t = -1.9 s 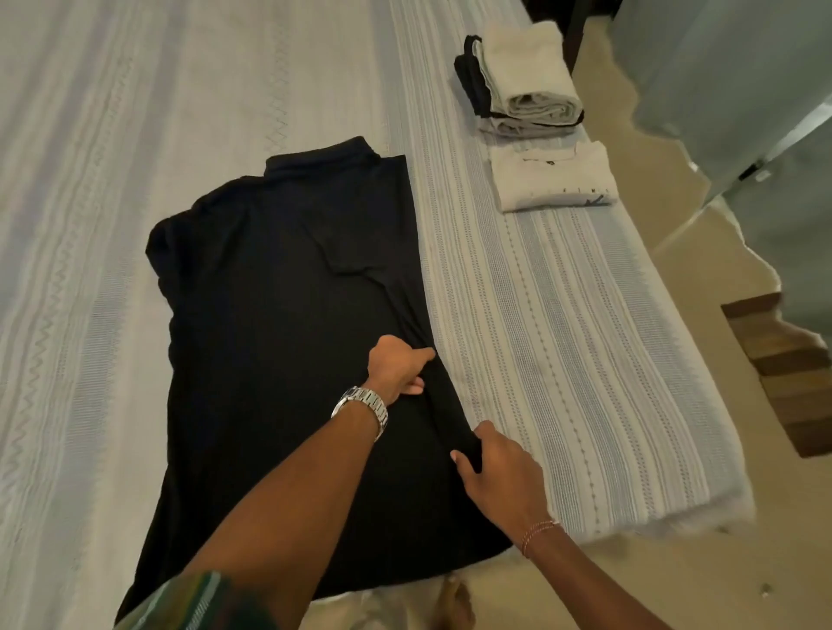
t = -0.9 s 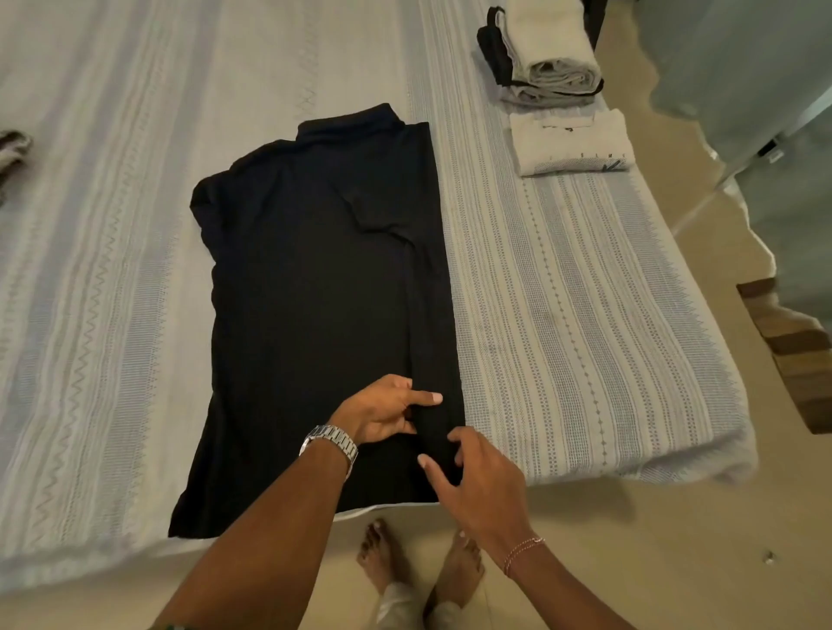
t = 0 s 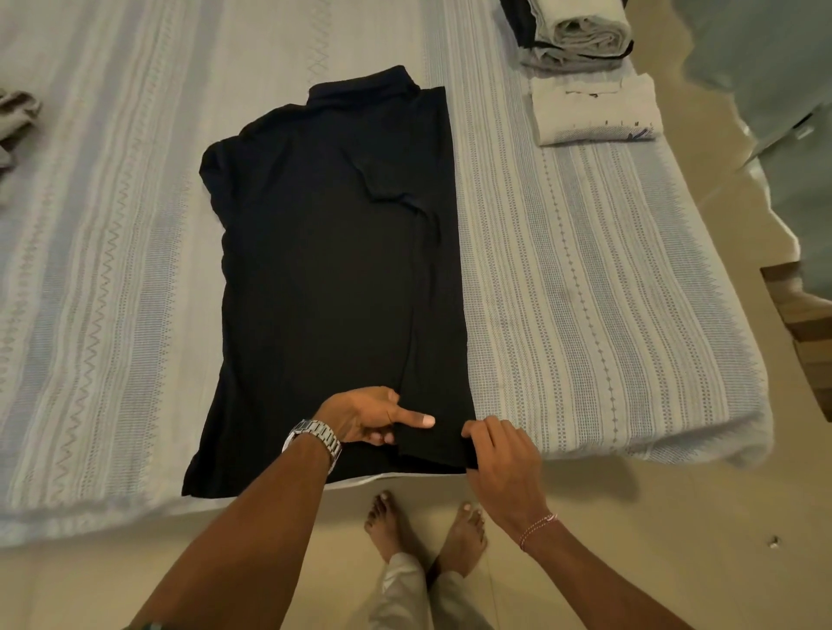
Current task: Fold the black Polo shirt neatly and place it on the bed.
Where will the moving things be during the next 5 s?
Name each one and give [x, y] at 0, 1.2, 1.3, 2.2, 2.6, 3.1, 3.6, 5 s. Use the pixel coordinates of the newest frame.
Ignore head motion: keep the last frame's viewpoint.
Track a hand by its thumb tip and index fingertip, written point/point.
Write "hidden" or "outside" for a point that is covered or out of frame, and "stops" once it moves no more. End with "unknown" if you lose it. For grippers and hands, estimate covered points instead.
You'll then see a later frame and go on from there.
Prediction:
black polo shirt: [343, 264] [341, 273] [340, 273] [342, 253] [342, 249] [342, 240] [341, 237] [339, 219]
left hand: [433, 424]/[413, 427] [414, 360]/[406, 357] [416, 350]/[408, 342] [424, 212]/[419, 216] [407, 206]/[405, 210] [399, 174]/[396, 178] [373, 148]/[362, 168] [412, 121]/[416, 112]
right hand: [476, 445]/[470, 434] [445, 375]/[444, 363] [444, 353]/[445, 344] [438, 230]/[436, 214] [416, 217]/[425, 195] [409, 207]/[423, 184] [381, 217]/[400, 191] [424, 171]/[424, 176]

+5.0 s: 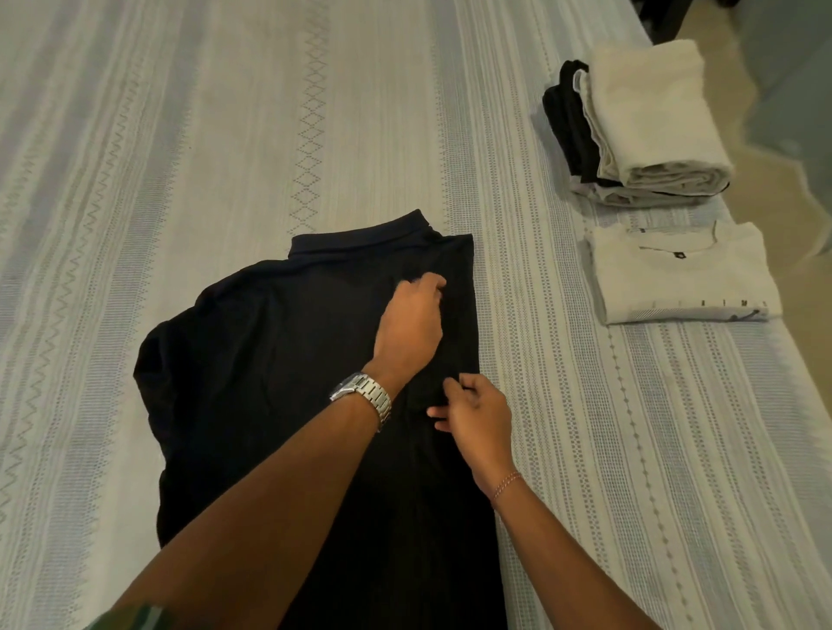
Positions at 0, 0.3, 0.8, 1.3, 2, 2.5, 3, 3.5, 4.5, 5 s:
black polo shirt: [328, 457] [327, 452] [329, 445] [328, 443] [324, 426] [334, 442] [330, 483] [326, 544] outside outside
left hand: [433, 297]/[438, 279] [438, 300]/[434, 273] [445, 286]/[439, 275] [443, 277]/[426, 252] [472, 228]/[460, 239] [458, 258]/[439, 241] [453, 453]/[417, 453] outside outside outside
right hand: [449, 376]/[449, 377] [439, 376]/[442, 387] [450, 375]/[466, 369] [461, 339]/[473, 338] [476, 305]/[479, 328] [459, 370]/[474, 381] [466, 516]/[481, 515] outside outside outside

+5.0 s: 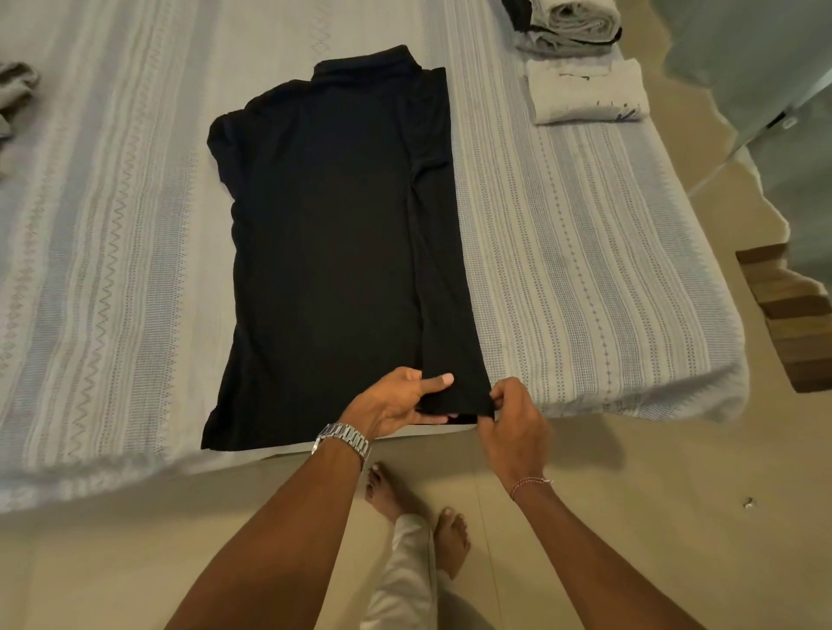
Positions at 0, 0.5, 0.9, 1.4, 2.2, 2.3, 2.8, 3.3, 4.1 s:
black polo shirt: [348, 236] [350, 235] [346, 236] [339, 234] [315, 228] [318, 227] [328, 225] [366, 225] [376, 218]
left hand: [453, 380]/[459, 390] [442, 400]/[419, 403] [414, 393]/[379, 406] [242, 349]/[225, 352] [222, 373]/[204, 371] [224, 373]/[218, 364] [279, 364]/[262, 352] [359, 364]/[353, 344] [411, 351]/[395, 354]
right hand: [488, 412]/[494, 401] [480, 418]/[497, 407] [451, 393]/[458, 387] [293, 337]/[296, 328] [206, 258]/[237, 269] [218, 263]/[234, 269] [270, 233]/[274, 246] [347, 236]/[345, 248] [382, 232]/[386, 243]

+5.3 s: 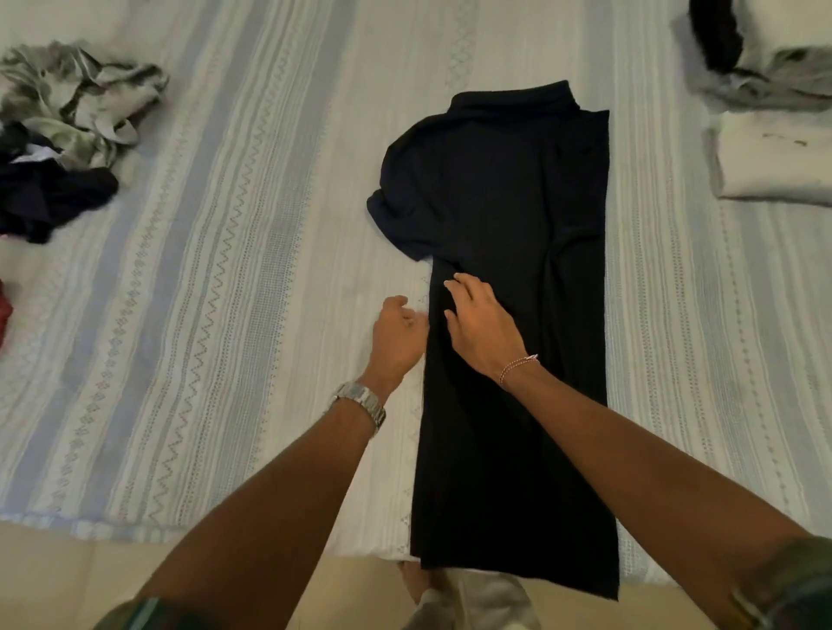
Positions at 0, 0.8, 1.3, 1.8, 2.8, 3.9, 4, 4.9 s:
black polo shirt: [515, 309] [518, 274] [517, 275] [517, 262] [523, 254] [518, 266] stops
left hand: [421, 314]/[405, 300] [472, 137]/[480, 155] [456, 173]/[450, 150] [454, 145]/[448, 117] [455, 99]/[449, 110] [458, 112]/[438, 111] [461, 111]/[443, 108] [461, 94]/[450, 106]
right hand: [450, 313]/[452, 281] [482, 163]/[485, 162] [532, 136]/[527, 135] [589, 134]/[593, 144] [548, 226]/[550, 199] [517, 130]/[537, 140] [526, 127]/[538, 125] [606, 102]/[613, 118]

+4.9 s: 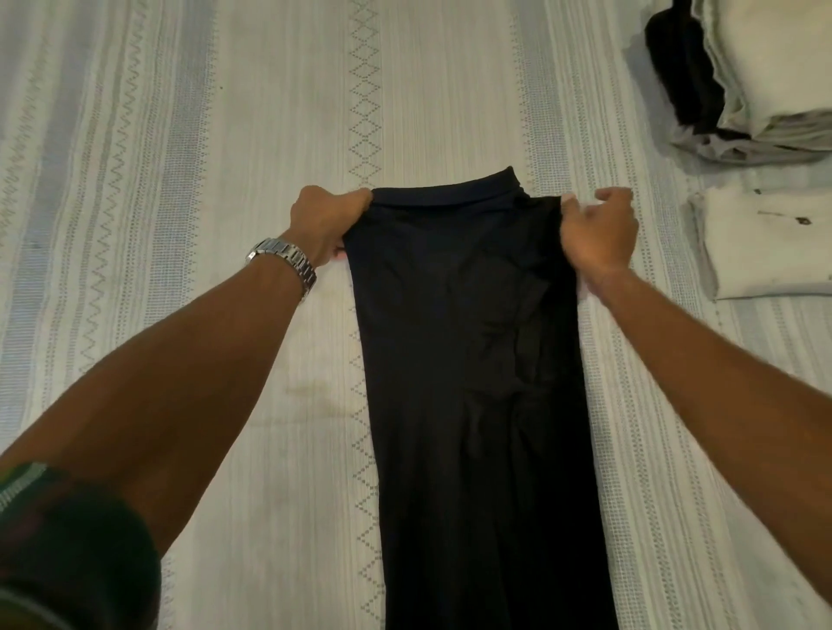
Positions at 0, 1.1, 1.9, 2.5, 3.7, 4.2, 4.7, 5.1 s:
left hand: [370, 200]/[359, 212] [360, 194]/[334, 185] [493, 317]/[496, 273] [557, 325]/[504, 296] [390, 271]/[383, 294] [477, 309]/[471, 309] [503, 280]/[503, 283] [463, 286]/[463, 286]
right hand: [565, 195]/[575, 209] [535, 188]/[555, 186] [494, 368]/[517, 380] [503, 376]/[517, 378] [389, 398]/[389, 353] [495, 382]/[536, 360] [508, 381]/[532, 360] [464, 384]/[494, 349]

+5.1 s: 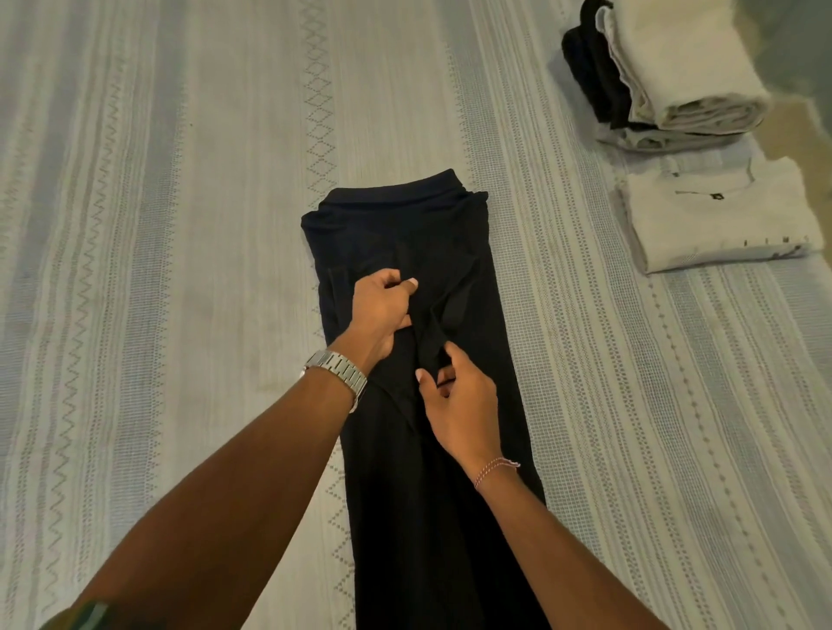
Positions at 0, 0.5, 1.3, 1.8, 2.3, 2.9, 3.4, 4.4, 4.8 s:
black polo shirt: [432, 408] [433, 414] [445, 481] [449, 501] [452, 531] [446, 537] [445, 543] [438, 479] [440, 448]
left hand: [414, 280]/[415, 281] [430, 317]/[425, 331] [458, 467]/[454, 476] outside/[504, 610] outside outside outside [437, 464]/[431, 469] [449, 369]/[421, 345]
right hand: [416, 366]/[445, 334] [453, 498]/[477, 479] [481, 605]/[492, 592] outside outside outside outside [464, 473]/[461, 424] [445, 325]/[463, 316]

